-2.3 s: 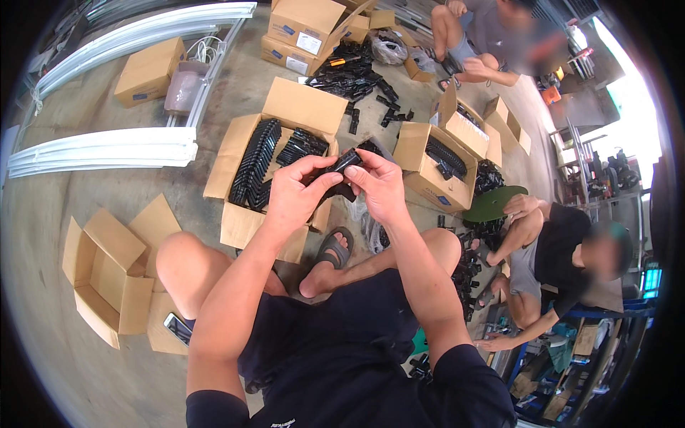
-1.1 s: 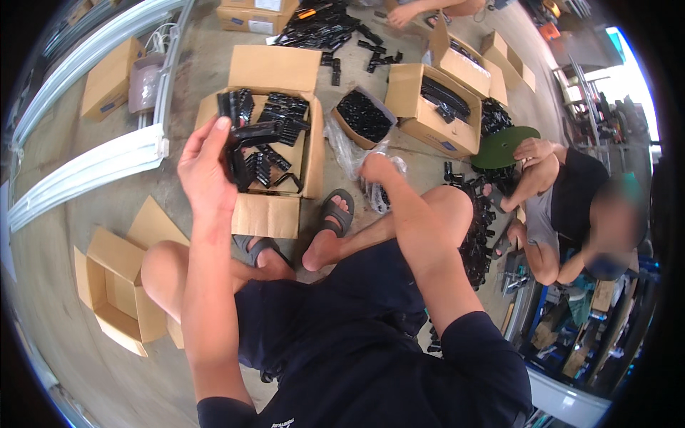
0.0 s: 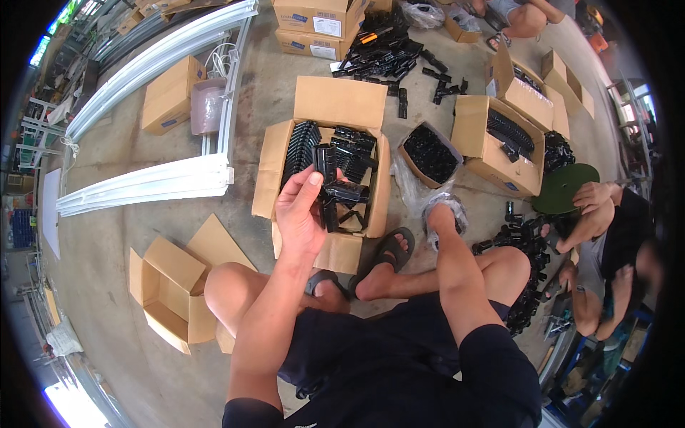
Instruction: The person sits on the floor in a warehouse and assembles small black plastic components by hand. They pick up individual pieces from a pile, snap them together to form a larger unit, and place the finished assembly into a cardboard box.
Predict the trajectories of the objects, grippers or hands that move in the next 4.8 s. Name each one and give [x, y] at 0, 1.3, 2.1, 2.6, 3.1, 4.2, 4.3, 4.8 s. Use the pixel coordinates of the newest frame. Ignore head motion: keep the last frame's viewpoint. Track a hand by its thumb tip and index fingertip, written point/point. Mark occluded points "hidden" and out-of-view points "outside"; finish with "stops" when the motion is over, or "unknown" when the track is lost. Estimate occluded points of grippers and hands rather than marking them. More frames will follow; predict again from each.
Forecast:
black T-shaped pipe connector: [332, 189] [373, 199] [379, 190] [377, 188] stops
left hand: [314, 176]/[321, 164] [366, 184]/[365, 175] [371, 176]/[372, 167] [370, 175]/[367, 166] [370, 179]/[365, 168] [372, 181]/[368, 170] [375, 180]/[371, 169] [371, 181]/[365, 171]
right hand: [433, 214]/[435, 213] [392, 171]/[384, 164] [411, 160]/[406, 156] [399, 171]/[393, 162] [386, 178]/[383, 172] [383, 181]/[381, 182] stops

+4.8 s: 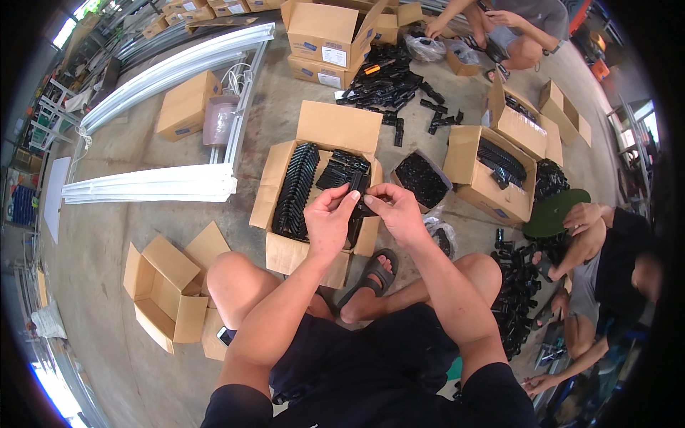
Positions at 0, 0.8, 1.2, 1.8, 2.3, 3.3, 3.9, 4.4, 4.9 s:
left hand: [356, 195]/[352, 185] [358, 195]/[356, 184] [360, 194]/[358, 184] [360, 192]/[358, 183] [360, 193]/[359, 185] [352, 191]/[350, 183] [351, 193]/[350, 185] [343, 184]/[342, 180] [356, 190]/[353, 183]

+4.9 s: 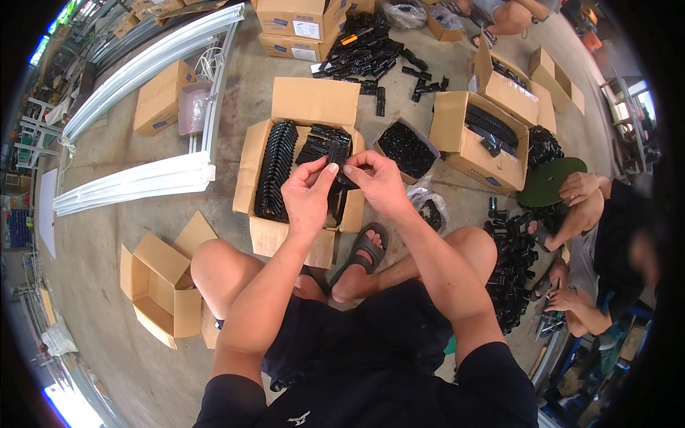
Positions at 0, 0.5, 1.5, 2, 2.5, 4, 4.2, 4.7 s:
black T-shaped pipe connector: [337, 171] [339, 172] [345, 159] [341, 173] [335, 177] [349, 187] stops
left hand: [332, 167]/[330, 159] [334, 168]/[331, 160] [315, 156]/[326, 149] [331, 172]/[335, 160] [324, 169]/[332, 160] [352, 193]/[350, 175] stops
right hand: [347, 169]/[347, 167] [347, 169]/[347, 171] [356, 168]/[351, 151] [352, 174]/[344, 167] [343, 182]/[342, 173] [352, 182]/[352, 165] stops

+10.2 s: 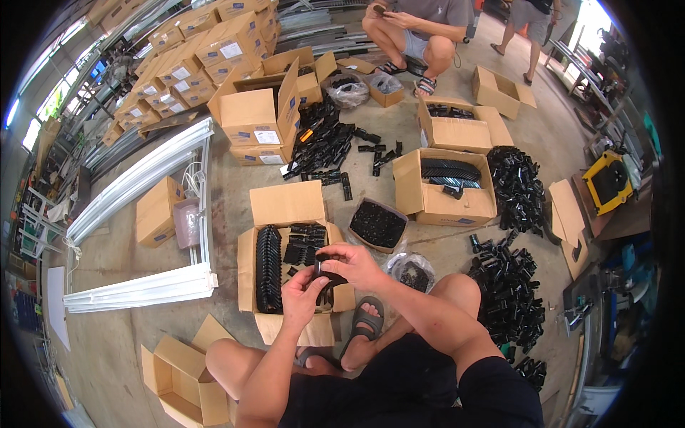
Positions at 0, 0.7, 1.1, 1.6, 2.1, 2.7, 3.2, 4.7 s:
black T-shaped pipe connector: [324, 272] [326, 271] [324, 269] [325, 273] [311, 270] [312, 271] [315, 275] [300, 276]
left hand: [324, 280]/[322, 266] [327, 281]/[325, 268] [328, 277]/[323, 262] [326, 276]/[322, 264] [310, 266]/[309, 257] [311, 269]/[309, 259] [315, 275]/[313, 265] [307, 282]/[296, 277]
right hand: [324, 266]/[318, 255] [326, 268]/[321, 256] [325, 268]/[323, 253] [324, 270]/[323, 255] [384, 208]/[385, 212] [366, 228]/[370, 228] [363, 230]/[369, 227] [311, 273]/[306, 268]

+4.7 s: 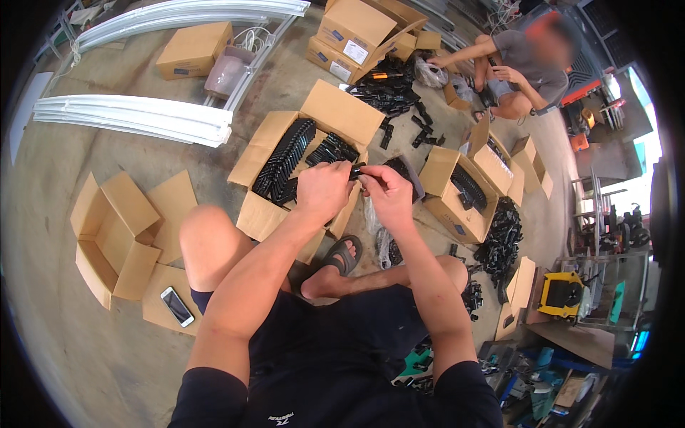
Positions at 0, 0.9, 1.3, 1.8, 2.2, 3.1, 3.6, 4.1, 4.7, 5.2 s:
black T-shaped pipe connector: [349, 174] [364, 188] [379, 180] [385, 183] [382, 185] [381, 190] [376, 188] [376, 193] [361, 196] [355, 175]
left hand: [350, 184]/[345, 173] [369, 200]/[359, 182] [378, 180]/[380, 169] [378, 177]/[382, 171] [376, 178]/[378, 171] [374, 191]/[375, 177] [375, 195]/[373, 178] [370, 201]/[373, 184] [361, 189]/[360, 179] [354, 166]/[351, 160]
right hand: [365, 177]/[362, 170] [374, 193]/[369, 175] [387, 186]/[383, 167] [387, 191]/[389, 169] [382, 193]/[386, 173] [385, 195]/[386, 176] [381, 191]/[382, 174] [381, 193]/[380, 179] [374, 183]/[367, 178] [395, 240]/[395, 239]

